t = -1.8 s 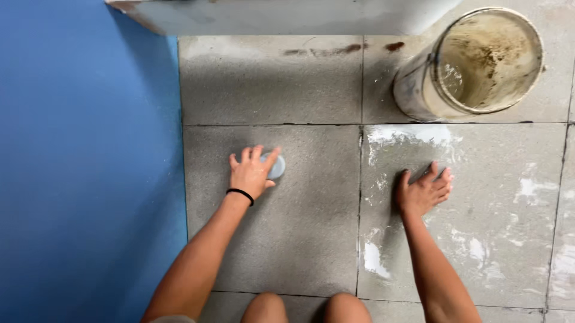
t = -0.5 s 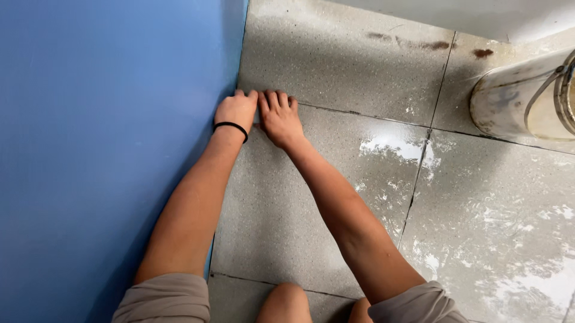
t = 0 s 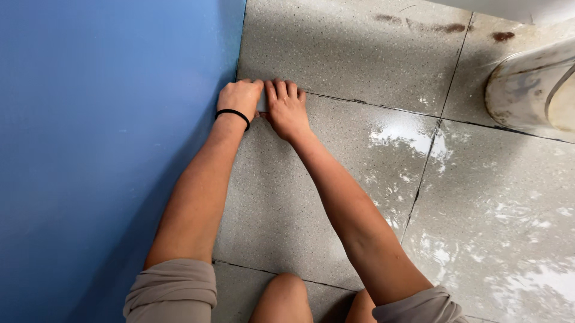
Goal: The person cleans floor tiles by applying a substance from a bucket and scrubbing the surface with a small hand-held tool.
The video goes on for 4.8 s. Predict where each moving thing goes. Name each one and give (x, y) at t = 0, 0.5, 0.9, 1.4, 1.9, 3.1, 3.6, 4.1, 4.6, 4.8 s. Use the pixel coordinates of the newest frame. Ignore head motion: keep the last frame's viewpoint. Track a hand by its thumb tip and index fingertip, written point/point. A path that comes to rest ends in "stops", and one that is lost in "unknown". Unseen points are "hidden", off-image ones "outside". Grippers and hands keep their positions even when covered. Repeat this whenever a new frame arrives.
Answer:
small grey-blue scrub brush: (262, 100) (265, 101) (268, 101) (279, 102) (301, 104) (412, 127) (442, 134) (419, 132) (384, 125) (358, 122)
left hand: (253, 103)/(256, 92) (257, 114)/(257, 95) (260, 115)/(259, 96) (267, 115)/(268, 97) (285, 115)/(289, 99) (401, 110)/(397, 118) (431, 119)/(429, 120) (405, 131)/(409, 125) (371, 122)/(374, 120) (345, 117)/(346, 119)
right hand: (265, 117)/(268, 82) (268, 118)/(271, 83) (272, 120)/(275, 84) (284, 121)/(288, 87) (305, 123)/(312, 89) (409, 142)/(425, 110) (435, 146)/(452, 116) (412, 145)/(435, 119) (377, 139)/(398, 111) (352, 135)/(372, 108)

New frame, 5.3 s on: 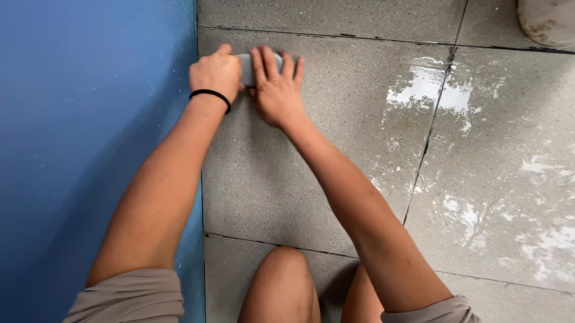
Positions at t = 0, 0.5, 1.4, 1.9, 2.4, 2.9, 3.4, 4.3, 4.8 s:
small grey-blue scrub brush: (246, 70) (223, 72) (270, 80) (320, 82) (392, 92) (414, 90) (415, 91) (423, 90) (427, 91)
left hand: (240, 87)/(233, 69) (221, 93)/(212, 70) (267, 99)/(260, 76) (315, 102)/(311, 71) (375, 104)/(381, 78) (404, 96)/(402, 95) (404, 108)/(395, 95) (411, 112)/(422, 81) (429, 92)/(455, 73)
right hand: (251, 87)/(254, 49) (241, 88)/(230, 53) (285, 93)/(272, 62) (331, 98)/(323, 64) (395, 114)/(399, 70) (404, 119)/(415, 65) (437, 124)/(482, 98) (429, 127)/(468, 104) (431, 127)/(468, 104)

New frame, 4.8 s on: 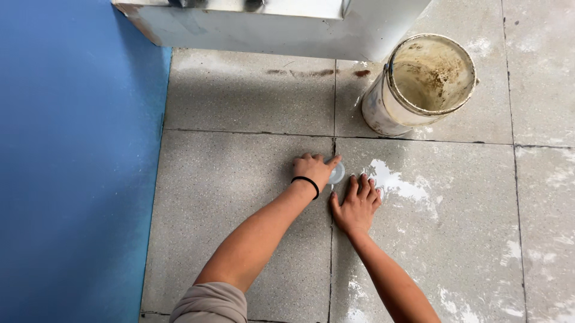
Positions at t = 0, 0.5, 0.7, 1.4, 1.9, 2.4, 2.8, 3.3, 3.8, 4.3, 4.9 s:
small grey-blue scrub brush: (323, 170) (326, 171) (330, 174) (270, 180) (189, 195) (183, 202) (202, 205) (221, 208) (287, 211) (348, 214) (308, 222)
left hand: (324, 170)/(339, 158) (325, 169)/(339, 161) (323, 168)/(329, 159) (263, 176)/(269, 167) (189, 206)/(191, 186) (181, 204)/(181, 194) (193, 202)/(201, 188) (212, 200)/(217, 190) (280, 200)/(283, 193) (343, 204)/(344, 201) (302, 212)/(304, 210)
right hand: (333, 195)/(353, 178) (329, 190)/(353, 162) (320, 184)/(330, 154) (267, 195)/(271, 159) (186, 212)/(191, 170) (184, 216)/(185, 175) (206, 220)/(202, 181) (225, 221)/(223, 183) (287, 225)/(287, 187) (345, 231)/(351, 194) (301, 238)/(316, 204)

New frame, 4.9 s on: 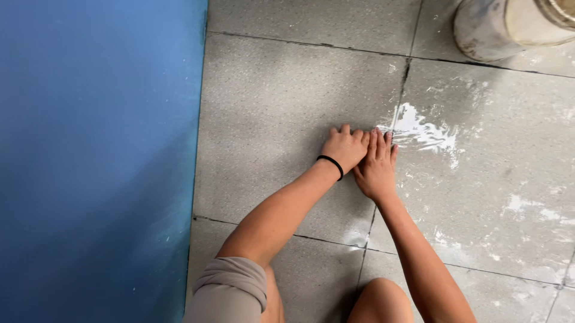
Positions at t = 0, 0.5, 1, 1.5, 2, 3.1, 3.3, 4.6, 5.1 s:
small grey-blue scrub brush: (361, 153) (254, 149) (239, 147) (224, 144) (265, 159) (374, 180) (370, 181) (229, 187) (265, 194)
left hand: (358, 141)/(361, 140) (252, 161)/(258, 129) (239, 159)/(239, 126) (220, 143)/(227, 125) (258, 169)/(265, 140) (371, 165)/(370, 167) (367, 167)/(367, 166) (228, 198)/(230, 169) (263, 206)/(264, 176)
right hand: (351, 168)/(373, 135) (256, 163)/(262, 127) (249, 159)/(241, 123) (225, 159)/(232, 124) (265, 172)/(270, 139) (370, 191)/(380, 161) (359, 196)/(378, 162) (236, 208)/(235, 170) (268, 212)/(269, 175)

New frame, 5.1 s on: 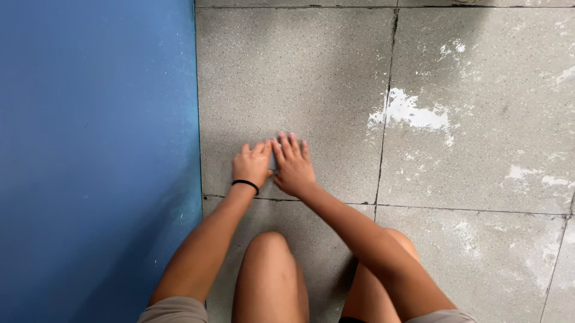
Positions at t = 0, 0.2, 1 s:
small grey-blue scrub brush: (271, 161) (321, 163) (377, 158)
left hand: (270, 175)/(268, 144) (313, 163)/(316, 144) (373, 161)/(382, 142)
right hand: (277, 178)/(273, 141) (324, 180)/(321, 143) (477, 204)/(506, 208)

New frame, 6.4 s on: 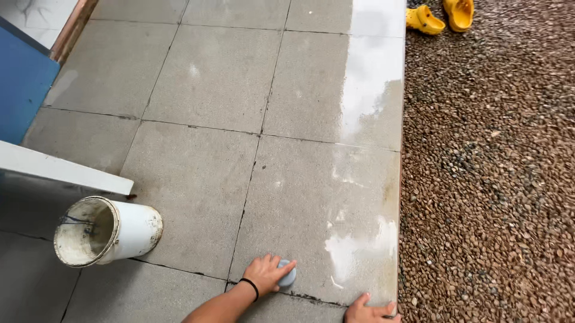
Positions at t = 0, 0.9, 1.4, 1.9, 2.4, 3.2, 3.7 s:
small grey-blue scrub brush: (278, 273) (217, 282) (232, 291) (262, 294) (326, 308) (394, 321) outside
left hand: (278, 290)/(294, 262) (216, 294)/(221, 270) (228, 301)/(233, 278) (259, 306)/(263, 280) (321, 317)/(324, 293) (389, 311)/(393, 306) (360, 313)/(363, 308)
right hand: (369, 295)/(393, 305) (219, 293)/(226, 267) (233, 304)/(241, 278) (260, 311)/(269, 282) outside/(331, 290) outside/(396, 302) outside/(371, 305)

